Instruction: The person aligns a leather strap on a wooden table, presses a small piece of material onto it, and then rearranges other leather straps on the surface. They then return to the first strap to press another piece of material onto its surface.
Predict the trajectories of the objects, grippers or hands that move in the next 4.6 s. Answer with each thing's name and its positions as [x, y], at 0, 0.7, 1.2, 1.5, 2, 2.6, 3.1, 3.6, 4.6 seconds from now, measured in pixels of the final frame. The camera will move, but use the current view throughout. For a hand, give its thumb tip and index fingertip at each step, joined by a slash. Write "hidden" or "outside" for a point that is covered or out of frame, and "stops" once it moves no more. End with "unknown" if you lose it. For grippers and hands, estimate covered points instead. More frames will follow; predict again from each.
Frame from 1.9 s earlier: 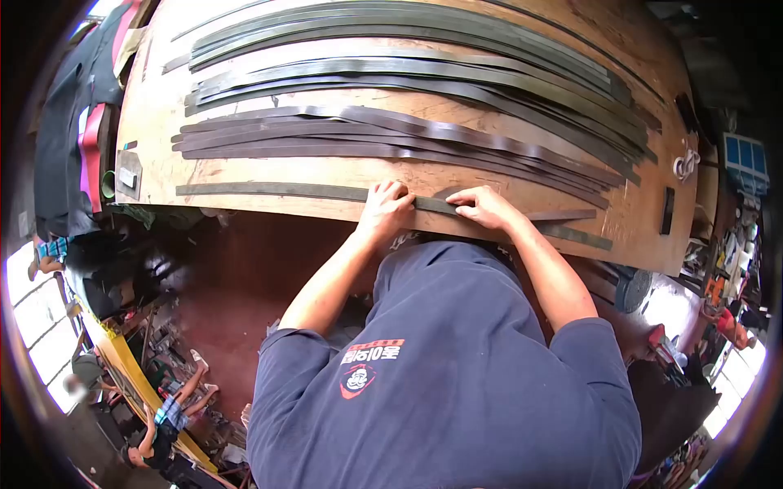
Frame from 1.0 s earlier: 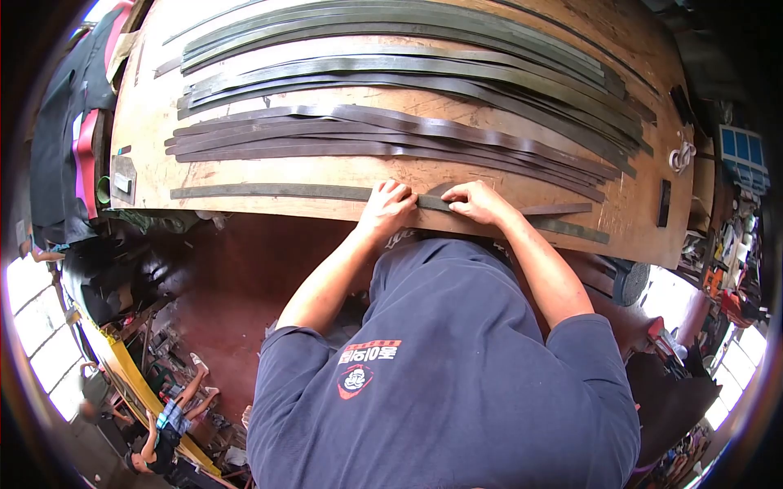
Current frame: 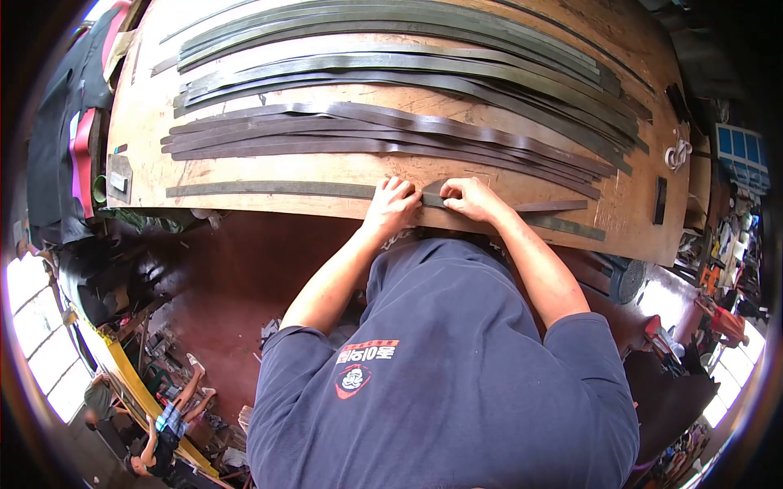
long dark olive leather strap: [421, 198] [419, 198] [391, 197] [402, 198] [419, 202] [418, 202] [418, 201] [419, 202] [410, 200]
left hand: [417, 207]/[420, 195] [411, 232]/[411, 199] [372, 197]/[333, 198] [399, 194]/[358, 196] [400, 195]/[359, 199] unknown
right hand: [448, 204]/[444, 196] [448, 203]/[445, 196] [445, 204]/[442, 196] [454, 209]/[439, 194] [484, 212]/[460, 191] [484, 215]/[467, 206] stops

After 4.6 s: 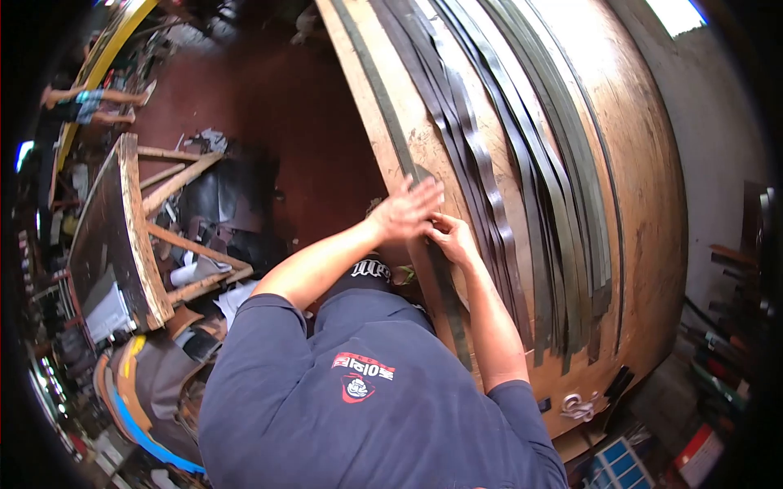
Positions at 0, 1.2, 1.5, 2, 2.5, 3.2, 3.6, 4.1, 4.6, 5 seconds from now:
long dark olive leather strap: [405, 159] [407, 169] [410, 173] [409, 172] [410, 172] [409, 171] [398, 140] [396, 134] [407, 167] [408, 171]
left hand: [428, 228]/[440, 197] [410, 138]/[391, 111] unknown
right hand: [427, 230]/[427, 214] [433, 257]/[434, 231] [432, 254]/[433, 235] [432, 254]/[433, 235] [432, 253]/[432, 235] [432, 252]/[432, 234] [431, 252]/[433, 234] [432, 251]/[433, 236] [440, 278]/[444, 247] [445, 291]/[444, 269]

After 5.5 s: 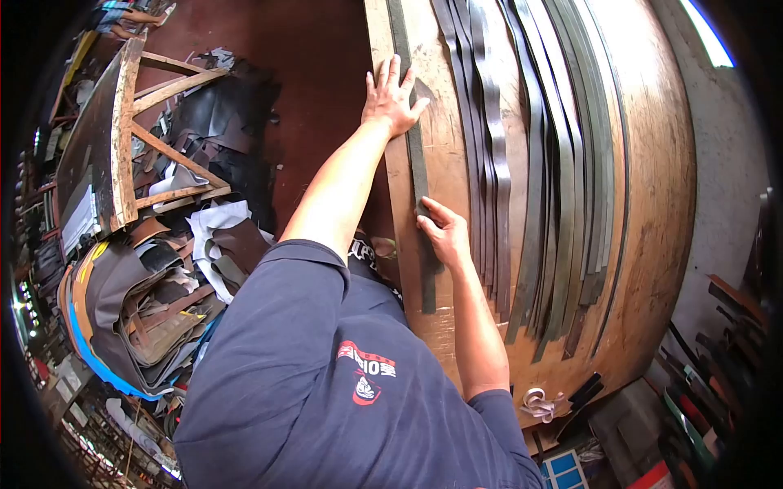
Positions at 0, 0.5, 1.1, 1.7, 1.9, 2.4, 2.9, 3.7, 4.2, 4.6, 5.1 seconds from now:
right hand: [418, 220]/[422, 200] [418, 219]/[421, 200] [417, 219]/[421, 200] [419, 217]/[423, 199] [419, 217]/[423, 199] [419, 218]/[424, 200] [421, 219]/[428, 203] [429, 252]/[437, 246] [432, 260]/[439, 251] stops

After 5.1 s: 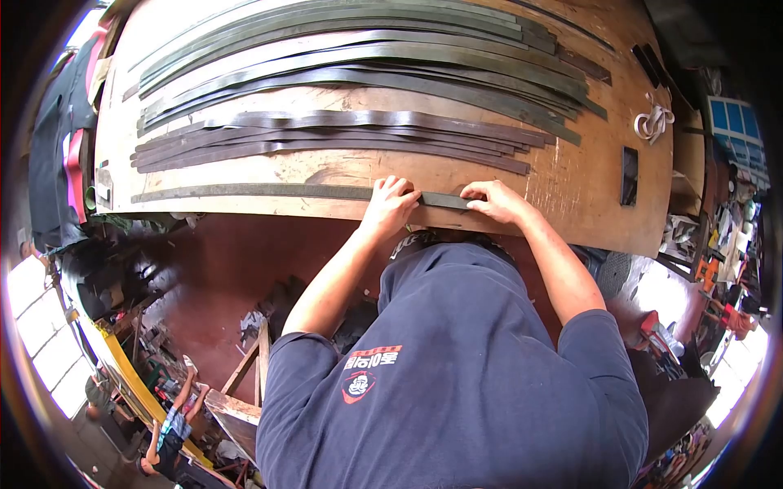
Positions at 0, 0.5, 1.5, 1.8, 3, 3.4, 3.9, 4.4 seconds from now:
right hand: [470, 206]/[463, 196] [469, 207]/[463, 197] [468, 205]/[469, 197] [468, 204]/[469, 198] [470, 206]/[470, 196] [480, 206]/[477, 194] [485, 204]/[483, 199] [485, 205]/[483, 199]

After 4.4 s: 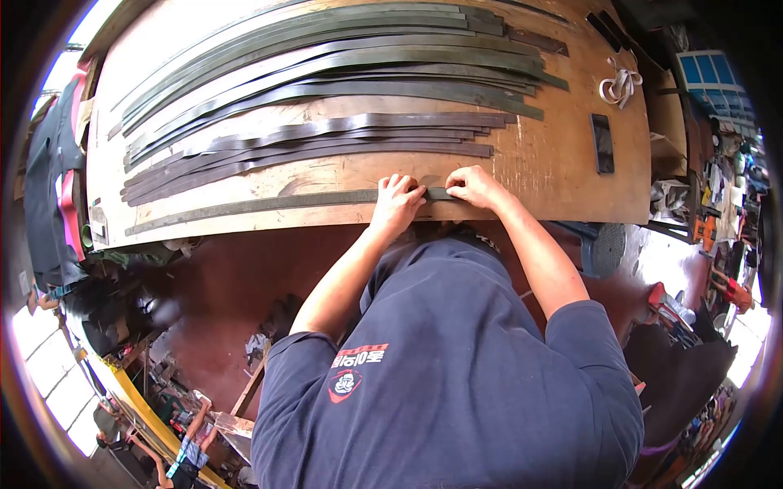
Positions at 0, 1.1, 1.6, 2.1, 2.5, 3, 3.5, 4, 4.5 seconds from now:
left hand: [424, 202]/[425, 188] [431, 204]/[434, 192] [437, 203]/[439, 190] [438, 200]/[439, 188] [444, 200]/[445, 186] [445, 199]/[445, 188] [445, 199]/[444, 190] [411, 201]/[411, 188] [357, 227]/[330, 218]
right hand: [451, 192]/[449, 187] [451, 192]/[448, 187] [461, 183]/[461, 179] [489, 191]/[490, 185] [477, 208]/[473, 196] [479, 208]/[473, 197] [473, 215]/[470, 196] [462, 216]/[463, 193] [474, 210]/[466, 191]

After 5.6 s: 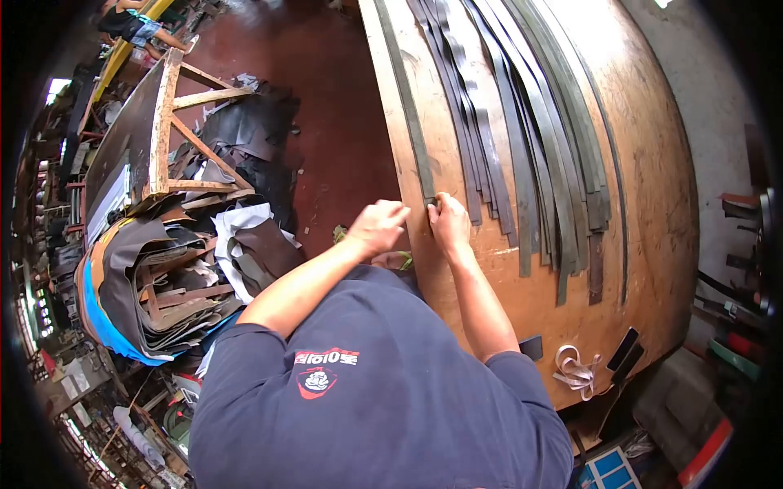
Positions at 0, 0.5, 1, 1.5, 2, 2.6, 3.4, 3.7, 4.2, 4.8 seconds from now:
long dark olive leather strap: [395, 59] [389, 53] [390, 54] [389, 55] [391, 57] [389, 50] [396, 64] [399, 68] [401, 76] [403, 83]
left hand: [400, 231]/[408, 211] [421, 235]/[423, 208] [418, 234]/[421, 208] [416, 235]/[423, 208] [418, 235]/[424, 208] [418, 237]/[423, 209] [416, 234]/[430, 211] [417, 232]/[427, 213] [412, 216]/[418, 198] [413, 161]/[428, 156]
right hand: [432, 205]/[438, 198] [429, 199]/[427, 190] [435, 199]/[429, 191] [436, 198]/[429, 188] [428, 186]/[431, 183] [419, 97]/[423, 96] [430, 196]/[432, 196] stops

